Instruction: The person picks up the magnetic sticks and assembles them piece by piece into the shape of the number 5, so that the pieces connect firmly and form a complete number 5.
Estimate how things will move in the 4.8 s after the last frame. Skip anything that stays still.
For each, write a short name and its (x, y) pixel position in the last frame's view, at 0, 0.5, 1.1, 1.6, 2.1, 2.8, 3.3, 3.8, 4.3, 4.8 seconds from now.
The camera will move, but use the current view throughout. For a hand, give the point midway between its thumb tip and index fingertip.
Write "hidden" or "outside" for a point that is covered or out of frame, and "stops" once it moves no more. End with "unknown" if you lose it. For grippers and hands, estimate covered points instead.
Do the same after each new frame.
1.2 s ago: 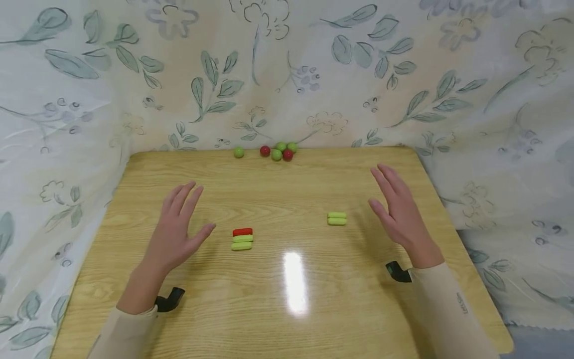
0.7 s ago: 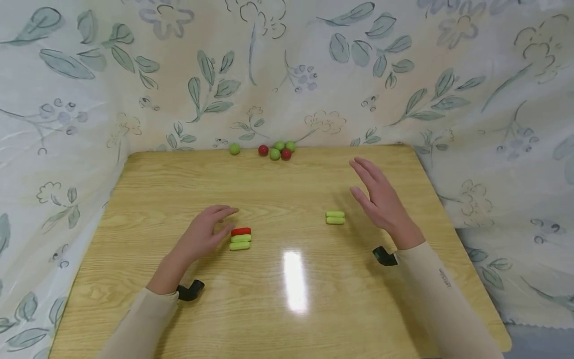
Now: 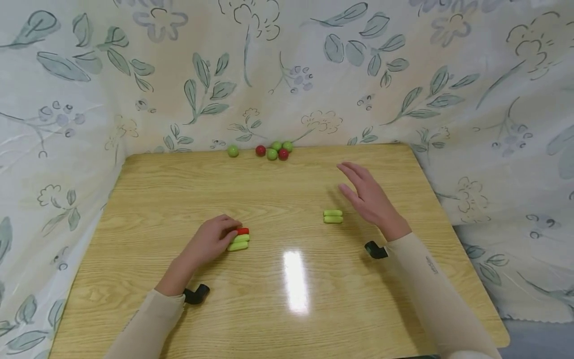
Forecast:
right hand: (341, 175) (329, 165) (320, 159) (314, 157) (304, 155) (294, 154) (289, 155) stops

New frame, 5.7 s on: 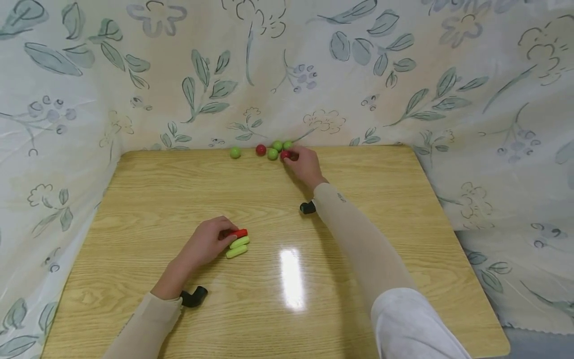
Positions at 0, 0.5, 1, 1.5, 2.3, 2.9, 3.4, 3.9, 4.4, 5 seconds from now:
red magnetic stick: (239, 233) (239, 233) (240, 234) (240, 235) (239, 234) (240, 234) (239, 232) (241, 218) (254, 197) (262, 187)
red magnetic ball: (284, 156) (290, 156) (297, 164) (302, 171) (303, 181) (298, 179) stops
left hand: (239, 236) (238, 237) (238, 237) (238, 237) (238, 237) (239, 237) (238, 234) (241, 220) (253, 199) (262, 188)
right hand: (286, 155) (291, 156) (299, 164) (304, 171) (305, 181) (301, 178) stops

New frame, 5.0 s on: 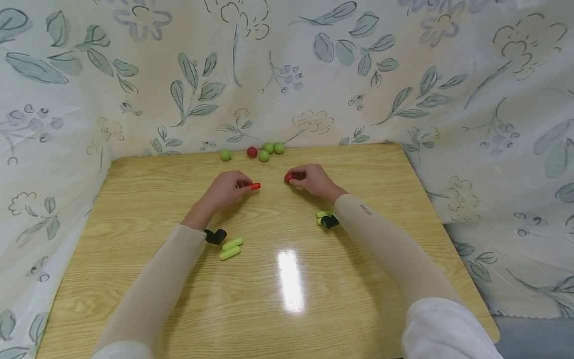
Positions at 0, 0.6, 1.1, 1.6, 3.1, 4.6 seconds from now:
red magnetic stick: (253, 187) (264, 181) (272, 179) stops
left hand: (253, 188) (266, 181) (274, 179) (278, 178) (274, 176) (253, 150)

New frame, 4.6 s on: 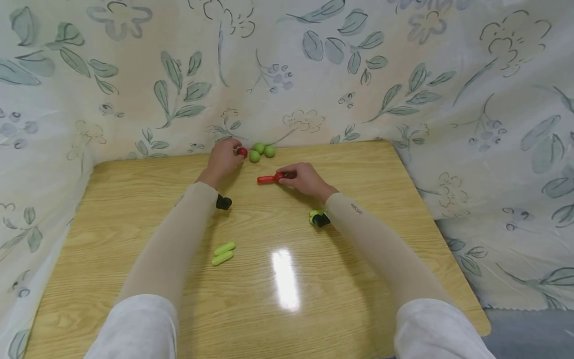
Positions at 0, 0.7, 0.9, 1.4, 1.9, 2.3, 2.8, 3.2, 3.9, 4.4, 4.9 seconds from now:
red magnetic ball: (242, 153) (242, 155) (241, 156) (241, 161) (240, 168) (245, 175) (250, 180) stops
left hand: (243, 150) (244, 153) (244, 154) (243, 162) (242, 169) (247, 175) (251, 180) stops

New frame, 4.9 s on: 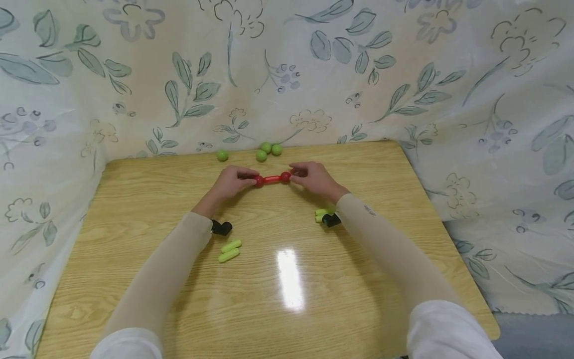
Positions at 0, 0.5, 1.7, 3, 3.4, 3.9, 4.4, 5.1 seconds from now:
light green magnetic stick: (322, 212) (322, 212) (324, 215) (323, 215) (324, 209) (322, 207) (310, 199) (284, 193)
right hand: (292, 172) (315, 178) (327, 208) (325, 215) (326, 210) (325, 207) (312, 200) (285, 194)

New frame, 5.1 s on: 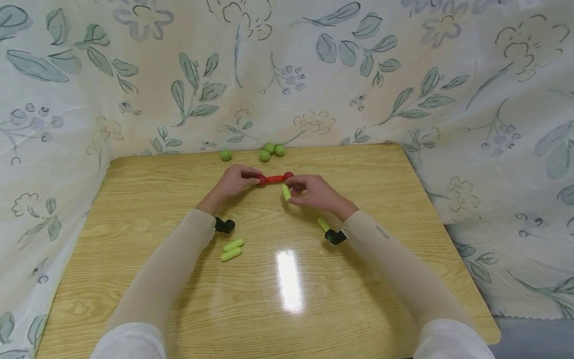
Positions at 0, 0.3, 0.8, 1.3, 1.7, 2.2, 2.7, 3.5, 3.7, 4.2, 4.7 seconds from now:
light green magnetic stick: (287, 193) (280, 192) (274, 192) (266, 194) (264, 195) stops
right hand: (288, 194) (282, 194) (276, 194) (267, 197) (266, 198) stops

